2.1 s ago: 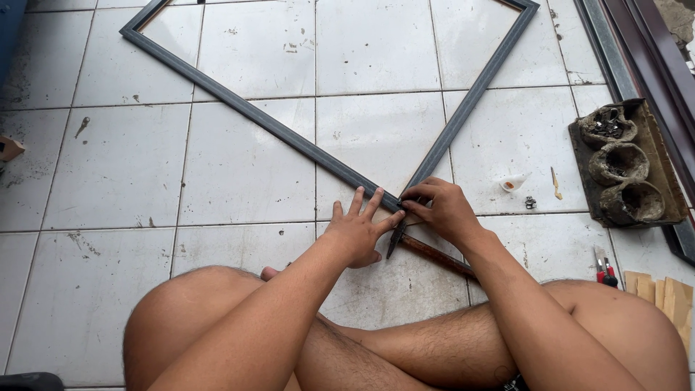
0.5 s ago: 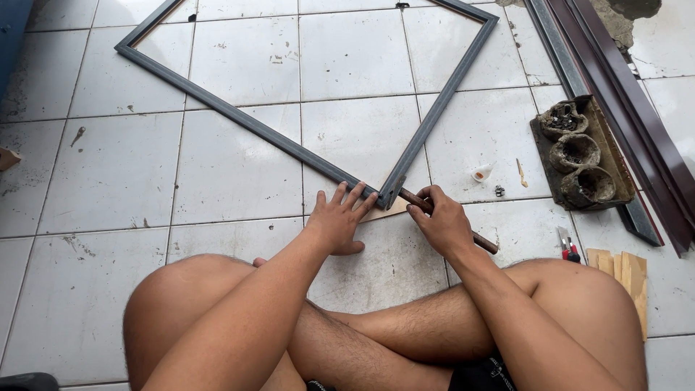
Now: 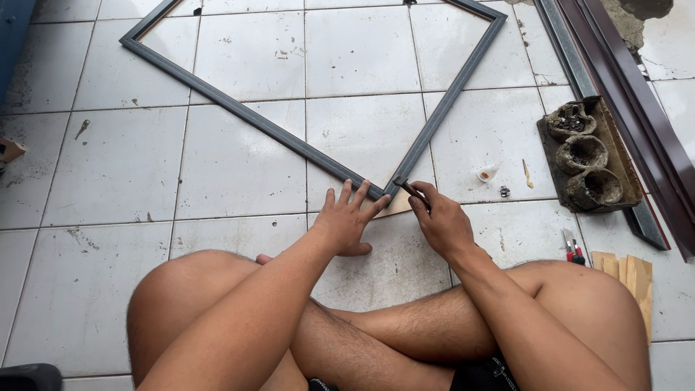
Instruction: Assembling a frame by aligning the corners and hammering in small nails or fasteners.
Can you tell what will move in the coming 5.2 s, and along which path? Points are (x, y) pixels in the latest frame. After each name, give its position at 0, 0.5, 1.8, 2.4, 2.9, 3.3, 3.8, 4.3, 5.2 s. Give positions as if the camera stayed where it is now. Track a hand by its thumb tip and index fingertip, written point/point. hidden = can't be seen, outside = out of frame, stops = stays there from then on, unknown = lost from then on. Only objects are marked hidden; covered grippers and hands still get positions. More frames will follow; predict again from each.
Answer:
wooden-handled hammer: (432, 211) (429, 214) (429, 223) (429, 224) (436, 222) (444, 240) (451, 243) stops
small metal fastener: hidden hidden hidden hidden hidden hidden hidden (505, 192) (466, 197)
left hand: (367, 249)/(385, 196) (377, 243)/(387, 201) (376, 244)/(387, 202) (378, 244)/(386, 203) (377, 245)/(386, 202) (378, 234)/(387, 197) (375, 224)/(381, 195) (374, 225)/(380, 195) (370, 233)/(380, 192)
right hand: (414, 198)/(414, 188) (409, 201)/(402, 175) (403, 209)/(395, 188) (404, 208)/(398, 188) (413, 207)/(412, 193) (436, 241)/(430, 220) (522, 183)/(521, 177) (512, 190)/(511, 187) (471, 200)/(471, 190)

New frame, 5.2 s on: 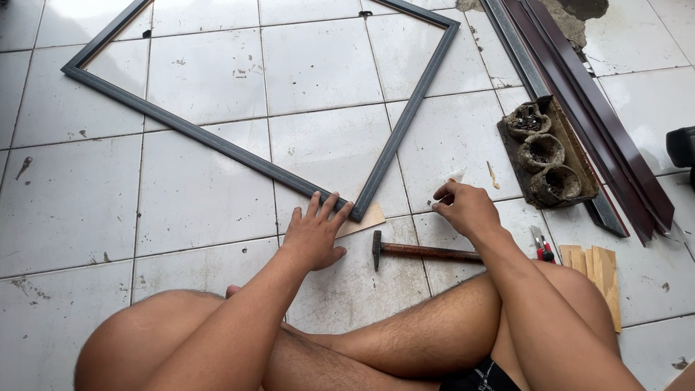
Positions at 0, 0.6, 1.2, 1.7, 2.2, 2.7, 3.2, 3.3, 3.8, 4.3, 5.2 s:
small metal fastener: (435, 203) (355, 203) (351, 201) (355, 206) stops
right hand: (441, 207)/(440, 196) (362, 202)/(361, 197) (365, 207)/(350, 197) (363, 209)/(355, 180) (356, 210)/(354, 194) (357, 204)/(358, 195) (356, 202)/(357, 199) (356, 205)/(355, 200) (361, 206)/(358, 201) (361, 207)/(357, 202) (389, 249)/(393, 237)

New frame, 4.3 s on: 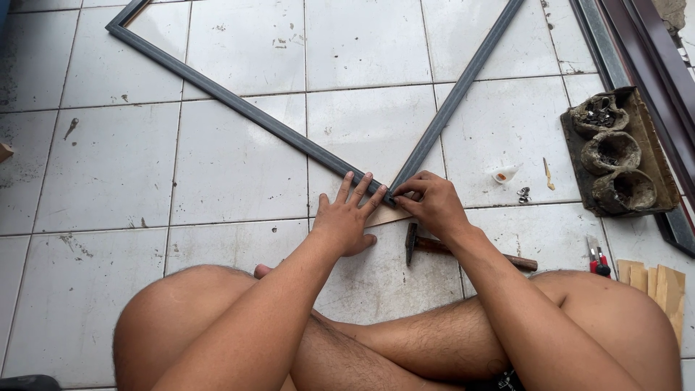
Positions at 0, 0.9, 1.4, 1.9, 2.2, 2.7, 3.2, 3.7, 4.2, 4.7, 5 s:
wooden-handled hammer: (464, 252) (461, 247) (452, 231) (439, 218) (438, 217) (437, 231) (438, 220) (436, 229) (441, 228) (415, 252) (415, 252)
left hand: (373, 238)/(383, 189) (373, 236)/(379, 189) (370, 235)/(376, 191) (368, 238)/(377, 192) (372, 238)/(377, 192) (372, 238)/(377, 192) (373, 238)/(377, 192) (374, 239)/(378, 193) (373, 236)/(378, 191) (360, 207)/(371, 169) (360, 208)/(363, 182)
right hand: (398, 198)/(394, 192) (425, 246)/(429, 234) (427, 216)/(424, 192) (416, 202)/(411, 174) (416, 199)/(411, 171) (410, 215)/(403, 193) (413, 203)/(411, 175) (409, 213)/(402, 188) (409, 214)/(403, 197) (387, 236)/(390, 233) (394, 228)/(405, 232)

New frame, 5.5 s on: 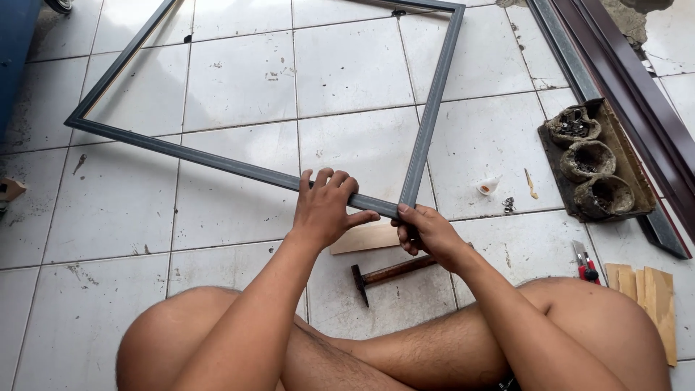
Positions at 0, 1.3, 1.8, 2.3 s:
gray picture frame: (236, 167) (433, 160) (463, 118) (455, 106)
left hand: (376, 213)/(355, 195) (391, 199)/(389, 181) (339, 243)/(354, 226) (342, 217)/(352, 198)
right hand: (400, 205)/(395, 223) (413, 187)/(409, 174) (454, 168)/(456, 155) (390, 247)/(384, 224)

